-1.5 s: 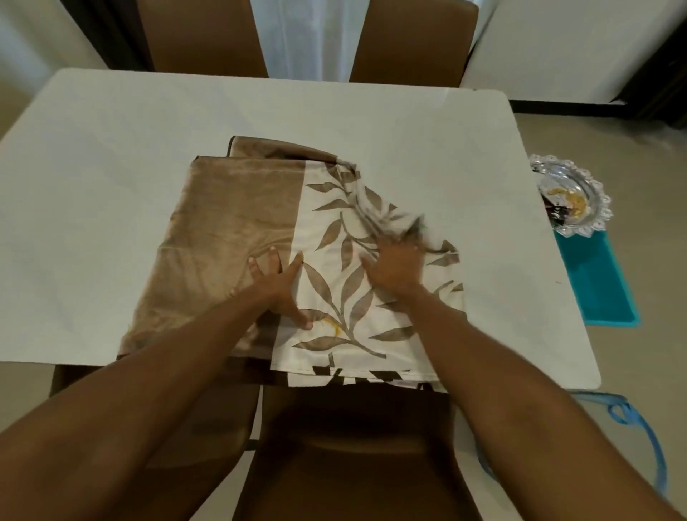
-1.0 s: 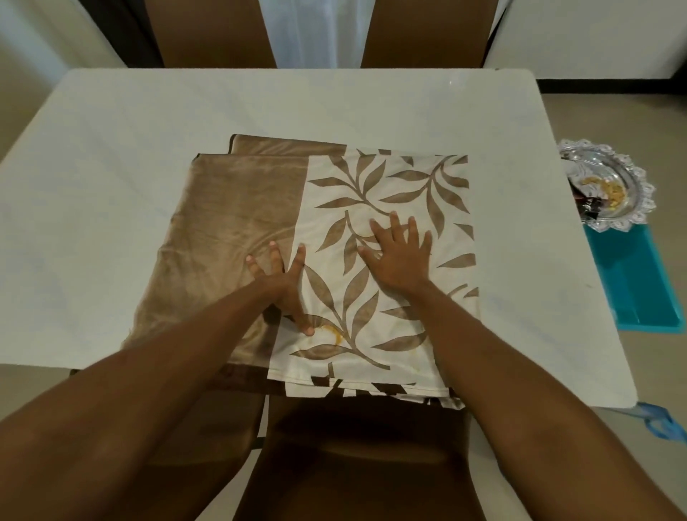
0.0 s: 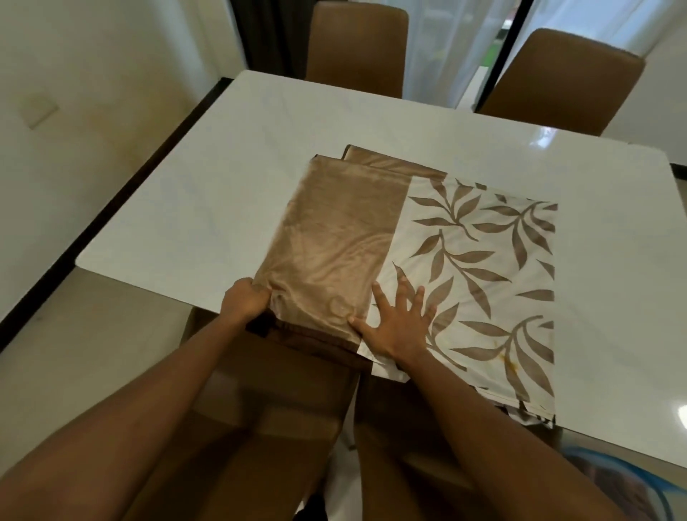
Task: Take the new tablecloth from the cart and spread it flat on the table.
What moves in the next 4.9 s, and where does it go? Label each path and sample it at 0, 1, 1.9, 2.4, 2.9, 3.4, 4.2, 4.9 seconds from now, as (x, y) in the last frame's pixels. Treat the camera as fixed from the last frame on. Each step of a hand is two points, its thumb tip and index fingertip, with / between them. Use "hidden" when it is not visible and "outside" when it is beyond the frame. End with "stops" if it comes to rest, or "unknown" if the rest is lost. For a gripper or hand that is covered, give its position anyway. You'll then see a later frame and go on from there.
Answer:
brown and cream leaf-patterned tablecloth: (408, 274) (343, 263) (412, 268) (424, 272) (457, 274) (468, 282) (495, 293) (470, 300)
left hand: (265, 286)/(261, 295) (365, 278)/(377, 275) (425, 349)/(415, 292) (441, 304)/(432, 307) outside/(681, 214) (477, 300)/(459, 281) (500, 328)/(456, 284) (479, 322)/(436, 297)
right hand: (350, 315)/(378, 282) (341, 233)/(373, 214) (473, 340)/(474, 312) (483, 316)/(489, 308) outside (556, 349)/(567, 327) (561, 361)/(575, 337) (493, 336)/(493, 304)

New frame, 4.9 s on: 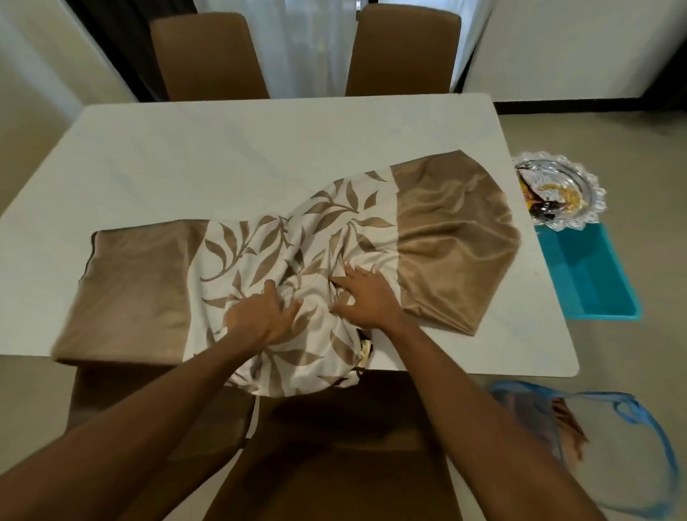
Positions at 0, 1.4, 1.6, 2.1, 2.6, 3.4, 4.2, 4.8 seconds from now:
brown and cream leaf-patterned tablecloth: (301, 277) (413, 252) (421, 252) (443, 240) (454, 234) (466, 240) (461, 248) (465, 255)
left hand: (302, 295)/(271, 282) (492, 253)/(462, 225) (497, 240)/(467, 216) (509, 204)/(475, 183) (567, 249)/(544, 259) (501, 225)/(488, 236) (493, 294)/(467, 278) (401, 279)/(374, 275)
right hand: (329, 304)/(332, 274) (479, 233)/(482, 213) (482, 218)/(481, 200) (513, 201)/(513, 178) (546, 269)/(539, 258) (539, 296)/(529, 272) (505, 314)/(501, 287) (508, 306)/(510, 281)

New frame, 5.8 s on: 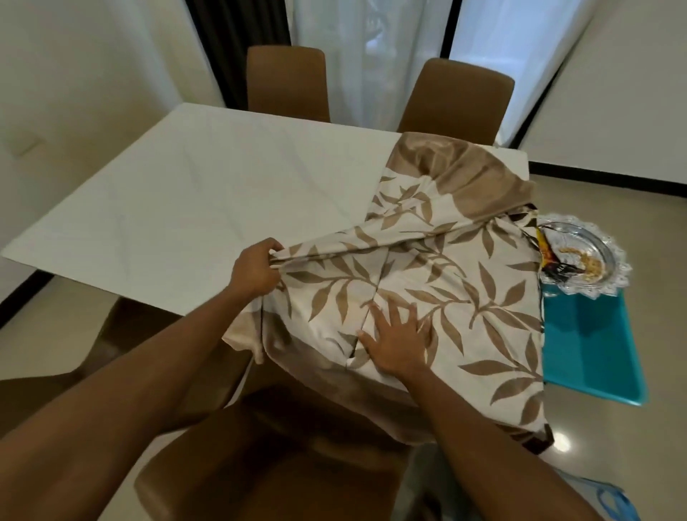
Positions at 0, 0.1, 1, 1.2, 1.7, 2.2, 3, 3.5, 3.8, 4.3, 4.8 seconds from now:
brown and cream leaf-patterned tablecloth: (413, 281) (409, 281) (398, 268) (403, 264) (397, 279) (421, 264) (407, 240) (409, 218) (408, 218) (416, 215) (421, 216)
left hand: (277, 278)/(282, 257) (246, 267)/(246, 249) (277, 301)/(264, 271) (287, 285)/(279, 273) (412, 243)/(408, 230) (400, 174)/(389, 162) (410, 176)/(399, 169) (379, 135)/(357, 121) (437, 157)/(420, 145) (451, 151)/(434, 141) (473, 155)/(454, 142)
right hand: (361, 329)/(374, 303) (365, 324)/(381, 300) (339, 310)/(352, 291) (344, 296)/(356, 283) (445, 230)/(446, 233) (467, 215)/(471, 203) (442, 172)/(445, 165) (470, 157)/(480, 157) (477, 154)/(491, 149) (498, 171)/(508, 160) (501, 157)/(509, 145)

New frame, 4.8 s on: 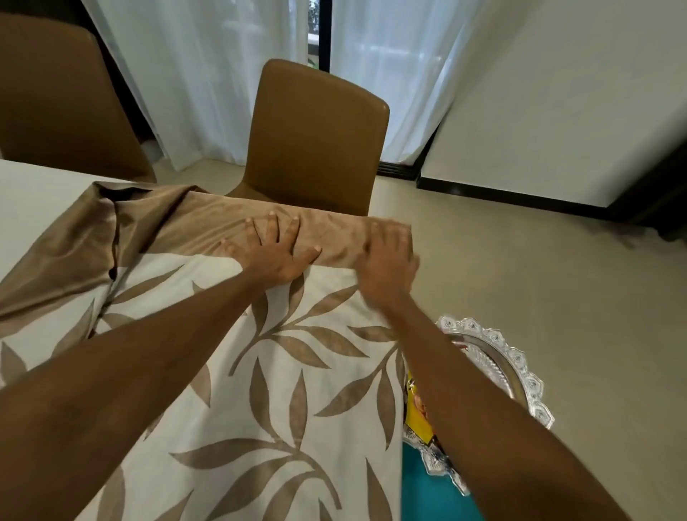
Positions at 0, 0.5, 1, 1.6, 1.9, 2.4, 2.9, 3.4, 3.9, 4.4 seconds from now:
brown and cream leaf-patterned tablecloth: (225, 371) (201, 408) (178, 379) (173, 347) (161, 334) (148, 331) (162, 325) (146, 333) (89, 371) (74, 403)
left hand: (318, 246)/(294, 214) (194, 300)/(187, 283) (86, 259)/(74, 241) (84, 209)/(57, 197) (40, 187)/outside (71, 210)/(54, 198) (79, 178)/(58, 164) (65, 198)/(40, 177) outside outside
right hand: (362, 249)/(376, 225) (256, 271)/(274, 249) (169, 277)/(175, 257) (120, 236)/(133, 218) (106, 236)/(121, 207) (103, 237)/(120, 205) (104, 235)/(121, 209) (104, 236)/(121, 208) (105, 236)/(124, 207) outside

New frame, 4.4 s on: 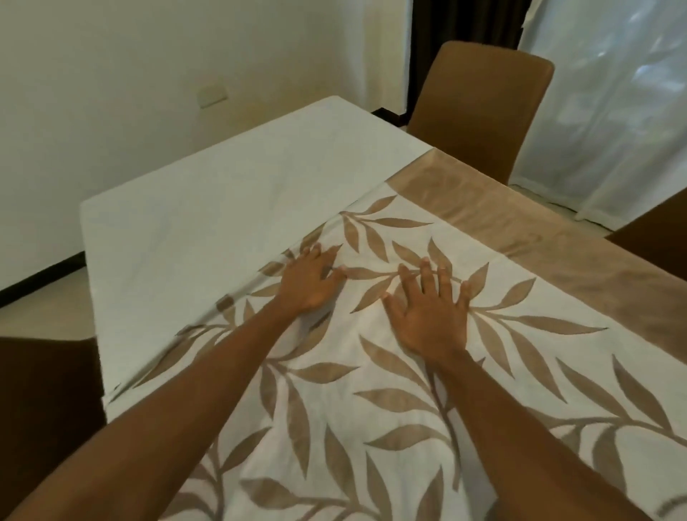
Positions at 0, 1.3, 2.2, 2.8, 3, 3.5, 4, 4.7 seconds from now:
brown and cream leaf-patterned tablecloth: (435, 381) (413, 454) (291, 463) (283, 456) (278, 467) outside outside outside
left hand: (344, 266)/(335, 245) (164, 361)/(137, 330) (108, 383)/(111, 360) (113, 363)/(124, 365) (94, 358)/(98, 352) outside/(211, 481) outside unknown
right hand: (390, 297)/(406, 268) (209, 422)/(238, 373) (91, 402)/(130, 356) (74, 389)/(136, 341) (81, 392)/(132, 355) outside outside outside

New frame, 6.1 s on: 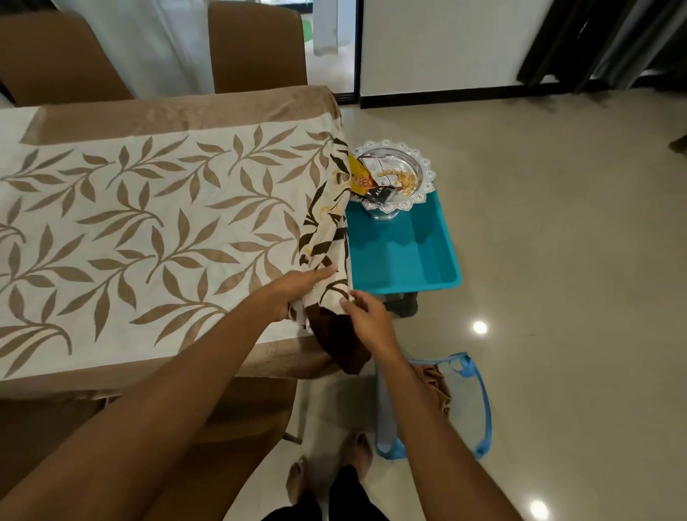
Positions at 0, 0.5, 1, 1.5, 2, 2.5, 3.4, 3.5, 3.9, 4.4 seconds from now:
brown and cream leaf-patterned tablecloth: (172, 236) (170, 241) (160, 248) (144, 244) (149, 232) (189, 214) (206, 184) (206, 182) (198, 184) (210, 174)
left hand: (337, 269)/(319, 283) (321, 290)/(320, 302) (284, 314)/(282, 308) (161, 306)/(153, 295) (185, 280)/(167, 261) (258, 234)/(250, 219) (277, 129)/(278, 111) (270, 113)/(270, 104) (193, 126)/(185, 123) (242, 103)/(241, 95)
right hand: (343, 297)/(349, 290) (346, 328)/(339, 339) (326, 328)/(337, 297) (296, 325)/(313, 295) (282, 280)/(290, 263) (301, 234)/(304, 228) (297, 146)/(307, 134) (297, 145)/(311, 134) (293, 136)/(301, 121) (286, 114)/(292, 98)

